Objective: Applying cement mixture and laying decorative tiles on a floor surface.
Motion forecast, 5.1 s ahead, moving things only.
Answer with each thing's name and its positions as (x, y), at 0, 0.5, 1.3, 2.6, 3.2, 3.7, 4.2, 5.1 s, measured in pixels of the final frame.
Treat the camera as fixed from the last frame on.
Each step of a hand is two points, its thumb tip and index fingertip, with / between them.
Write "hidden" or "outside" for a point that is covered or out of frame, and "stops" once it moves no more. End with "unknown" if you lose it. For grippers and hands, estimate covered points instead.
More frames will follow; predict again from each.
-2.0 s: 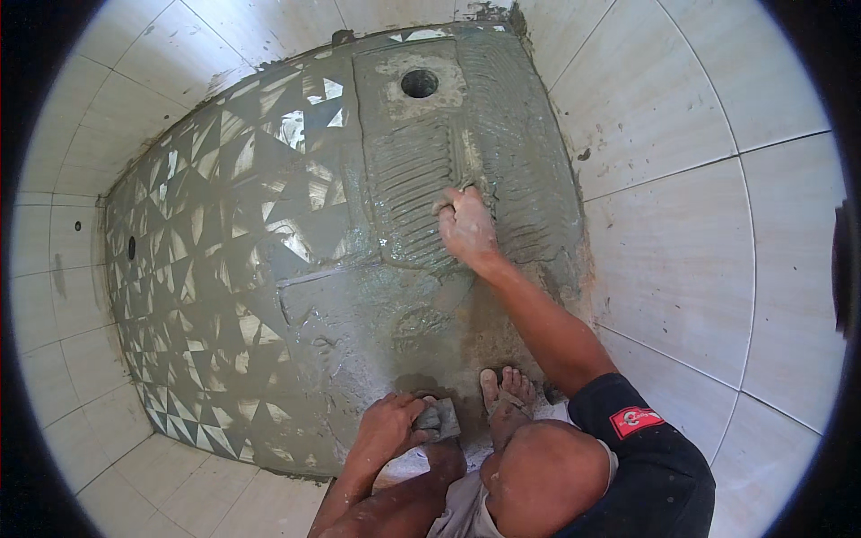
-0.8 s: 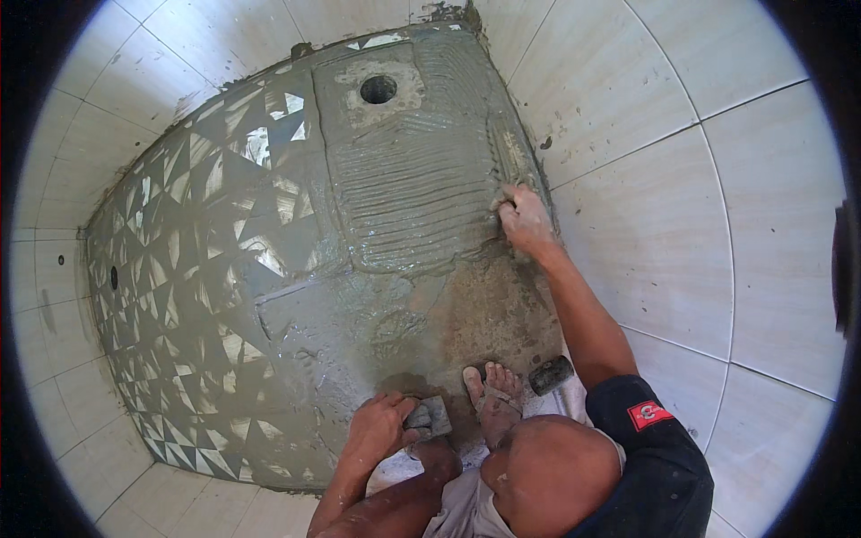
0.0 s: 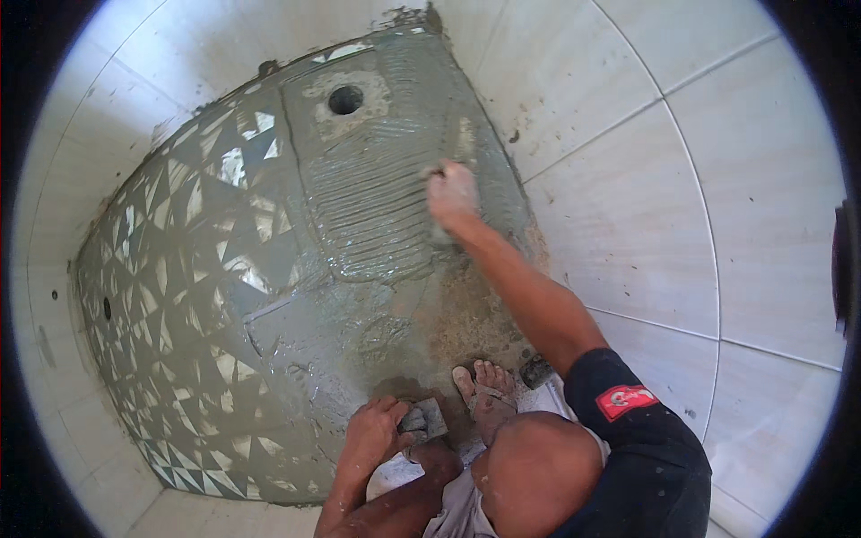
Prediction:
long notched trowel: (456, 172) (479, 200) (452, 268) (393, 256) hidden hidden hidden hidden
small rectangular hand float: (418, 421) (413, 421) (357, 385) (373, 465) (382, 478) stops
left hand: (407, 440)/(404, 414) (404, 442)/(400, 411) (358, 408)/(341, 379) (386, 465)/(360, 475) (393, 535)/outside (413, 530)/(412, 526) outside outside
right hand: (429, 183)/(424, 180) (452, 220)/(449, 211) (468, 332)/(459, 326) (426, 333)/(413, 328) (377, 436)/(367, 425) (326, 477)/(323, 481) (400, 534)/(399, 531) (398, 518)/(394, 525)

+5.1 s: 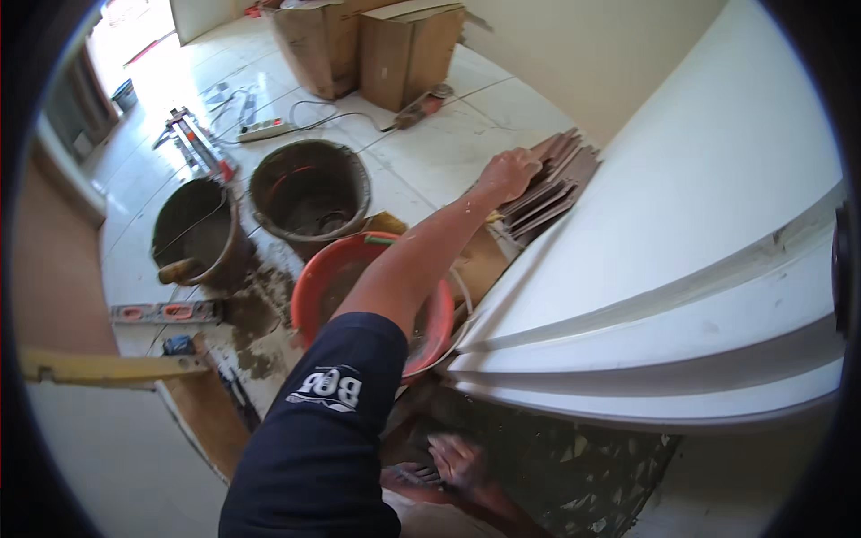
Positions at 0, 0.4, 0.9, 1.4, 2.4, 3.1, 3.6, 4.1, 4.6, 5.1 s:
grey and white triangle-patterned tile: (535, 159) (517, 160) (502, 143) (501, 137) (241, 131) (533, 520) outside outside outside outside
left hand: (528, 172)/(519, 159) (522, 166)/(515, 167) (482, 143)/(482, 142) (477, 150)/(475, 147) (239, 210)/(212, 184) (653, 507)/(752, 472) outside outside/(518, 536) (516, 529)/(528, 532) (515, 528)/(526, 533)
right hand: (426, 448)/(423, 434) (463, 458)/(465, 449) (484, 460)/(484, 452) (490, 461)/(493, 454) (589, 522)/(590, 522) (559, 527)/(562, 517) outside outside outside outside

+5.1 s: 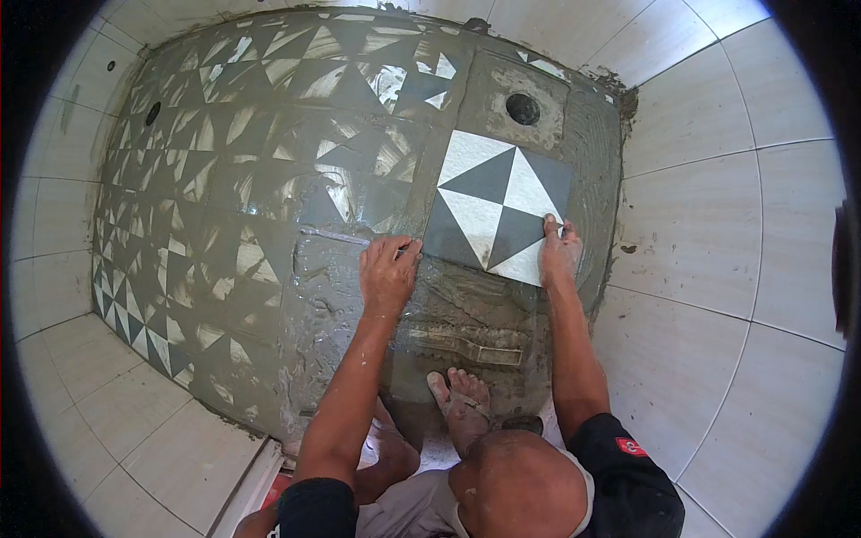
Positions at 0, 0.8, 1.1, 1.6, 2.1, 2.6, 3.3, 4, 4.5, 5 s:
left hand: (416, 261)/(419, 243) (418, 262)/(423, 246) (418, 258)/(422, 246) (417, 258)/(421, 247) (412, 261)/(420, 245) (413, 260)/(419, 245) (414, 257)/(418, 248) (415, 261)/(422, 249) (319, 383)/(317, 367) (329, 391)/(327, 375)
right hand: (547, 216)/(560, 220) (552, 216)/(561, 217) (553, 217)/(558, 218) (551, 219)/(557, 219) (544, 220)/(556, 221) (541, 222)/(556, 223) (539, 225)/(553, 224) (528, 220)/(536, 212) (555, 255)/(553, 243) (536, 301)/(538, 287)

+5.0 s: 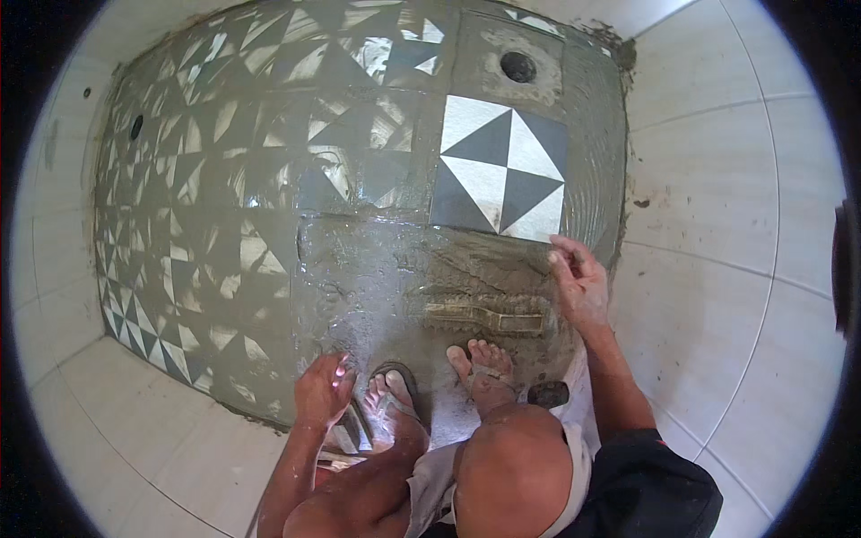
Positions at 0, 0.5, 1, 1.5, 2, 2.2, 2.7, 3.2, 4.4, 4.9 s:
rubber mallet: (548, 395) (548, 395) (547, 384) (561, 208) (535, 191) (525, 197) (517, 200) (522, 194) (521, 184) (516, 158)
left hand: (351, 376)/(347, 359) (432, 215)/(453, 182) (432, 227)/(447, 195) (429, 223)/(439, 202) (424, 227)/(434, 208) stops
right hand: (555, 261)/(556, 246) (564, 406)/(572, 401) (540, 424)/(545, 425) (571, 275)/(570, 266) (556, 258)/(551, 247) (553, 255)/(550, 242) (547, 252)/(546, 240) (549, 250)/(548, 240) (547, 244)/(544, 236) (544, 218)/(543, 219)

